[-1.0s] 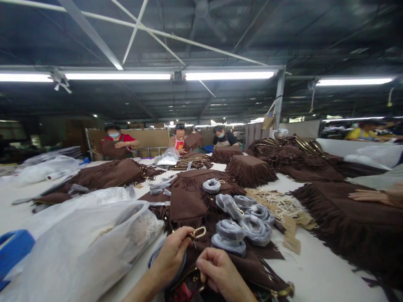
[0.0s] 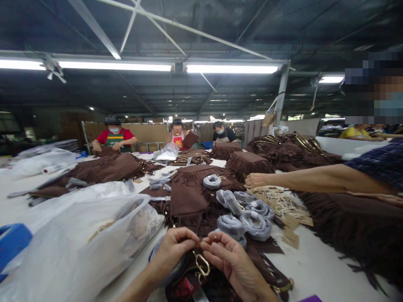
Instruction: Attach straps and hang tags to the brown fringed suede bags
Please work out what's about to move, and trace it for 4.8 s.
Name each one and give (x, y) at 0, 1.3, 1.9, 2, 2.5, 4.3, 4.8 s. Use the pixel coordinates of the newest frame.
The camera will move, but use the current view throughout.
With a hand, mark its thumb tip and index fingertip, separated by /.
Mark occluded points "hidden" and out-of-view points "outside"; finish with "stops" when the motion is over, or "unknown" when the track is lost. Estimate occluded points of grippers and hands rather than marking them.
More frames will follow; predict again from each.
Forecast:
brown fringed suede bag: (224, 277) (219, 277) (218, 274) (221, 276) (220, 281) (225, 281) (213, 263)
coiled plastic-wrapped strap with gold clasp: (167, 260) (167, 255) (167, 253) (170, 264) (176, 260) hidden hidden
left hand: (197, 245)/(199, 247) (198, 250)/(199, 251) (198, 246)/(197, 246) (185, 232)/(191, 233) (167, 239)/(178, 235) (215, 274)/(225, 282) (210, 296)/(229, 286)
right hand: (213, 244)/(212, 239) (201, 247)/(206, 257) (202, 246)/(204, 257) (202, 243)/(203, 253) (203, 239)/(200, 230) unknown

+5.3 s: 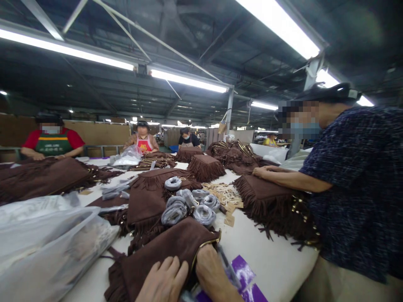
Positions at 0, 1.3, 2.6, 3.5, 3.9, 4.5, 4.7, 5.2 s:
brown fringed suede bag: (165, 258) (164, 266) (167, 272) (174, 273) (173, 274) (171, 269) stops
left hand: (177, 295)/(187, 271) (183, 289)/(185, 288) (207, 286)/(211, 286) (166, 284)/outside outside/(153, 301) outside outside outside
right hand: (188, 256)/(184, 251) (213, 237)/(220, 246) (214, 266)/(223, 271) (208, 292)/(200, 266) (159, 301)/outside (178, 271)/(174, 286) (175, 275)/(171, 289) (176, 279)/(171, 292)

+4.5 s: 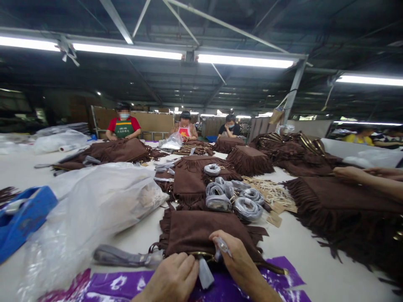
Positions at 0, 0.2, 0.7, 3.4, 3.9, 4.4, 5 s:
kraft paper hang tag with string: hidden hidden hidden hidden (259, 232) (272, 250) (288, 266)
left hand: (192, 277)/(200, 271) (197, 276)/(203, 266) (211, 282)/(213, 265) unknown

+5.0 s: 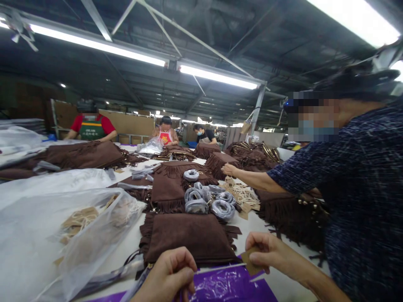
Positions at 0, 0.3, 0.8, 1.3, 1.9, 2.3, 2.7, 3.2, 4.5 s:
brown fringed suede bag: (189, 238) (189, 238) (189, 242) (190, 247) (191, 244) (190, 242) stops
kraft paper hang tag with string: (253, 261) (233, 272) (195, 293) (174, 289) (172, 282) (170, 280) (170, 280) (169, 281) (168, 272)
left hand: (193, 281)/(195, 275) (193, 292)/(202, 284) (134, 272)/(137, 277) (131, 271)/(138, 274) (125, 266)/(136, 264) (125, 262)/(133, 260) (125, 260)/(132, 259) (129, 253)/(136, 257) (148, 240)/(146, 252)
right hand: (249, 261)/(250, 256) (203, 265)/(192, 255) (168, 268)/(170, 280) (147, 258)/(144, 270) (149, 252)/(149, 258) (146, 250)/(149, 257) (148, 248)/(149, 255) (147, 254)/(142, 260) (146, 248)/(152, 243)

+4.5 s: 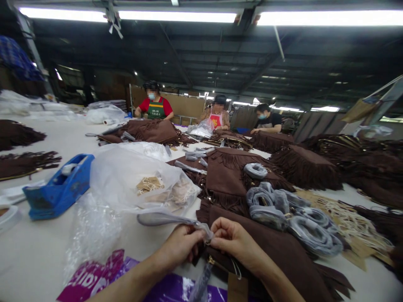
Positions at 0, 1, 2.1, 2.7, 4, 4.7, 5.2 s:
brown fringed suede bag: (261, 255) (268, 258) (265, 256) (267, 256) (268, 263) (286, 261) (286, 261)
kraft paper hang tag with string: (237, 289) (238, 294) (238, 291) (238, 292) (238, 297) (239, 282) (235, 283)
left hand: (208, 231)/(205, 242) (212, 226)/(205, 234) (208, 222)/(204, 233) (206, 252)/(210, 243) (198, 250)/(203, 237) (210, 219)/(214, 224) (218, 236)/(208, 243)
right hand: (209, 242)/(213, 237) (211, 240)/(215, 235) (210, 238)/(215, 236) (205, 240)/(204, 231) (203, 234)/(201, 221) (218, 222)/(218, 219) (211, 230)/(209, 230)

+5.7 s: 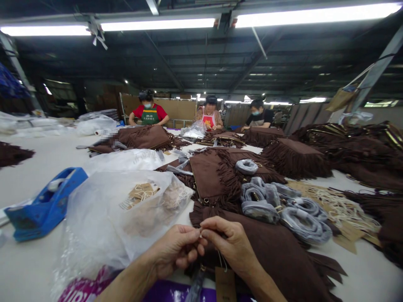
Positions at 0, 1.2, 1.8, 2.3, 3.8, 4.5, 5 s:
brown fringed suede bag: (259, 256) (259, 256) (256, 260) (248, 257) (245, 262) (253, 259) (256, 260)
left hand: (204, 229)/(204, 244) (197, 228)/(190, 246) (179, 245)/(186, 249) (179, 241)/(190, 243) (186, 230)/(194, 229) (193, 232)/(194, 236) (193, 229)/(193, 230)
right hand: (202, 230)/(199, 232) (200, 234)/(200, 241) (205, 245)/(205, 252) (201, 241)/(200, 246) (189, 236)/(202, 249) (194, 229)/(200, 232) (198, 231)/(199, 233)

